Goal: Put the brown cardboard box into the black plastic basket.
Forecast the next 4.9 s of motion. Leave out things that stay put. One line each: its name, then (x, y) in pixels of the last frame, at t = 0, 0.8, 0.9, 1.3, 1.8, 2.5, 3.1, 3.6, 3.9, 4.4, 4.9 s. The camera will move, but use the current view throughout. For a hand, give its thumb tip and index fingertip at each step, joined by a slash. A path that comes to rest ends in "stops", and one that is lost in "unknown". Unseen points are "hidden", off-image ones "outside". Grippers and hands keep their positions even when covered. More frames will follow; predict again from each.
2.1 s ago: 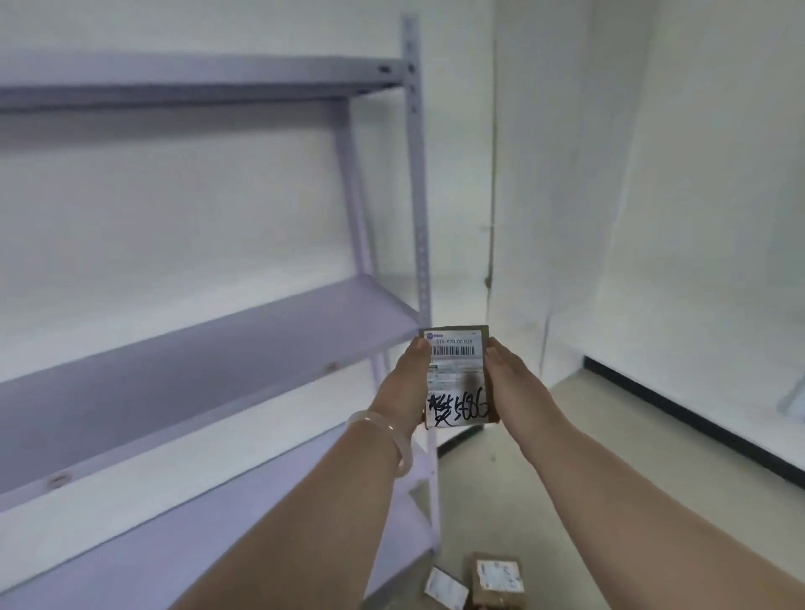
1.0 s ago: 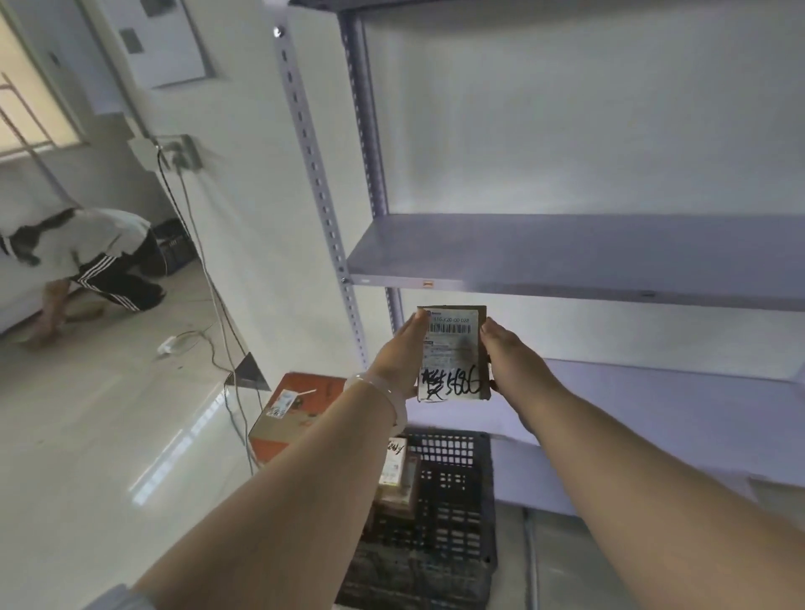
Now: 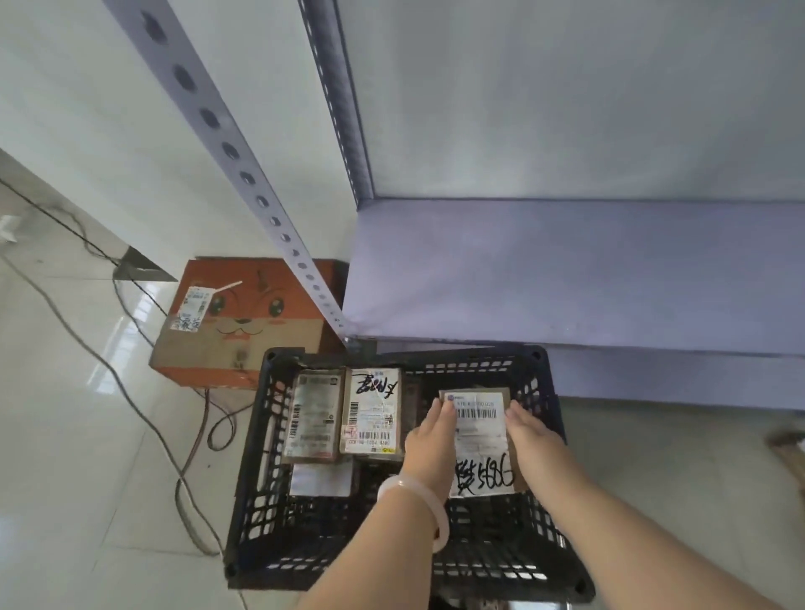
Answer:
small cardboard box with scribbled label: (478, 441) (449, 413) (450, 413) (453, 427) stops
left hand: (455, 402)/(447, 398) (446, 390)/(434, 395) (447, 390)/(433, 393) (460, 354)/(450, 340) unknown
right hand: (506, 404)/(506, 394) (471, 385)/(477, 403) (474, 386)/(479, 403) (508, 359)/(498, 368) unknown

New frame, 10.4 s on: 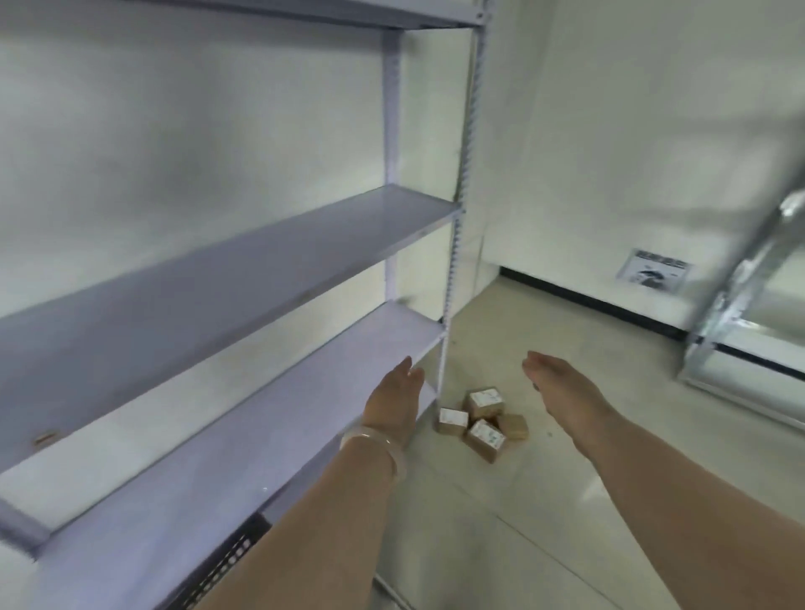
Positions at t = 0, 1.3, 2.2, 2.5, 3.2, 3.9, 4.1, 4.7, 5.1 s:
brown cardboard box with white label and red 2-2 sticker: (485, 439) (485, 439) (484, 436) (487, 441) (504, 312) (521, 260) (488, 293) outside outside
left hand: (416, 371)/(407, 357) (501, 342)/(493, 345) (476, 434)/(477, 429) (476, 432)/(479, 432) (492, 302)/(501, 304) (502, 245)/(510, 247) (470, 277)/(459, 283) outside outside
right hand: (525, 357)/(527, 350) (559, 332)/(558, 334) (495, 426)/(493, 424) (492, 429)/(490, 428) (515, 302)/(509, 297) (533, 239)/(522, 237) (504, 263)/(482, 266) (243, 575)/(222, 554) outside/(230, 606)

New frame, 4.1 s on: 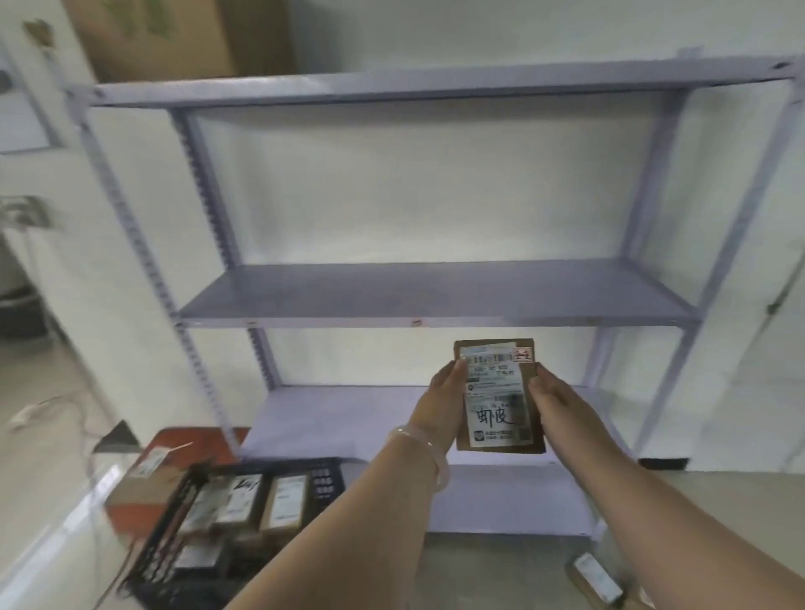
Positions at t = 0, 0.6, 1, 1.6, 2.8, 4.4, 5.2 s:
brown cardboard box with white label and red 2-2 sticker: (498, 395) (173, 449) (207, 483) (231, 528) (227, 540) (234, 561) (161, 483)
left hand: (461, 360)/(473, 366) (165, 417)/(179, 428) (197, 458)/(210, 473) (212, 505)/(221, 519) (210, 538)/(215, 542) (221, 552)/(223, 556) (235, 383)/(249, 383)
right hand: (531, 373)/(506, 363) (223, 433)/(236, 420) (240, 466)/(255, 469) (258, 499)/(258, 511) (263, 523)/(260, 534) (259, 560)/(263, 564) (262, 397)/(279, 400)

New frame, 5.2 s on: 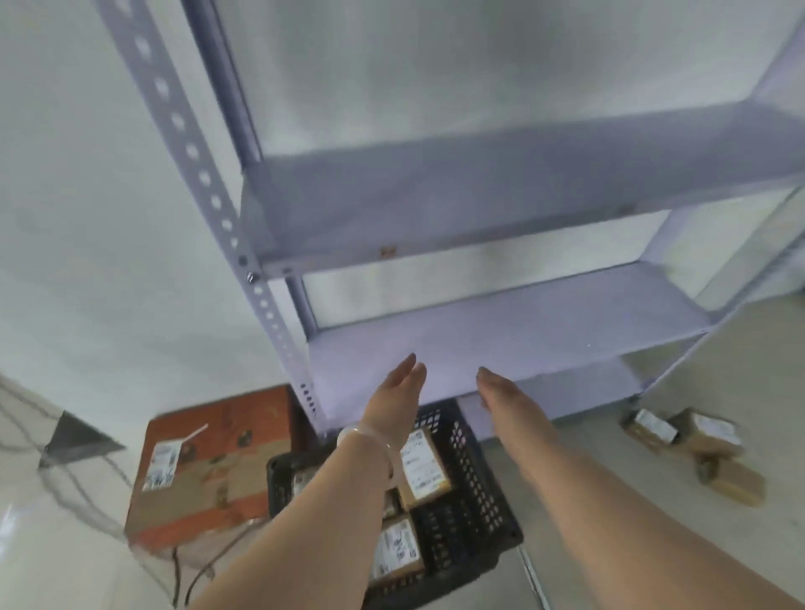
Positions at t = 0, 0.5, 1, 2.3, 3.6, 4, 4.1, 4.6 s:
small taped brown cardboard box with white label: (733, 479) (733, 479) (733, 479) (733, 479) outside outside outside outside
right hand: (478, 371)/(475, 365) outside outside outside outside outside outside outside

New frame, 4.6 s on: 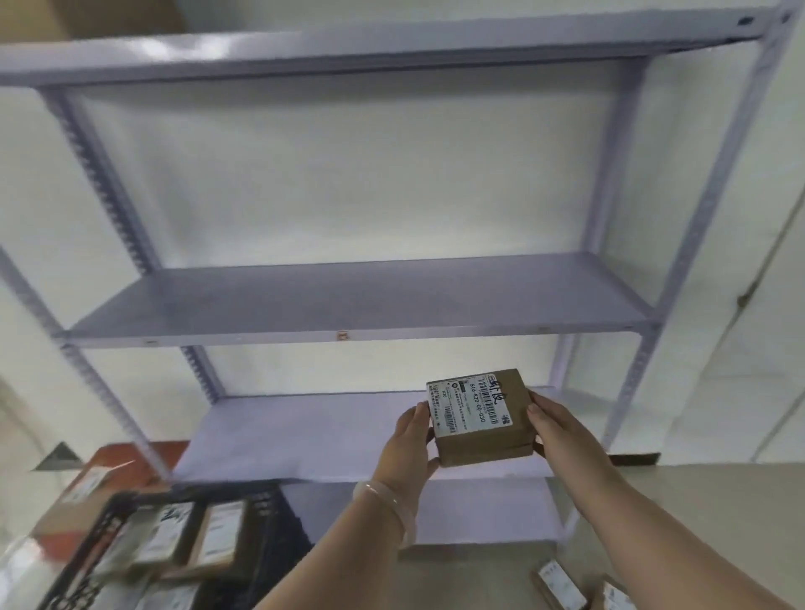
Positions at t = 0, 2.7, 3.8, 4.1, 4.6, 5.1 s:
small taped brown cardboard box with white label: (481, 416) (136, 586) hidden hidden hidden hidden
left hand: (426, 404)/(444, 404) (108, 557)/(119, 561) (422, 488)/(441, 495) (527, 513)/(519, 532) (589, 471)/(591, 481) (575, 529)/(574, 529)
right hand: (531, 402)/(512, 391) (188, 551)/(201, 565) outside outside (675, 528)/(682, 532) (629, 563)/(630, 567)

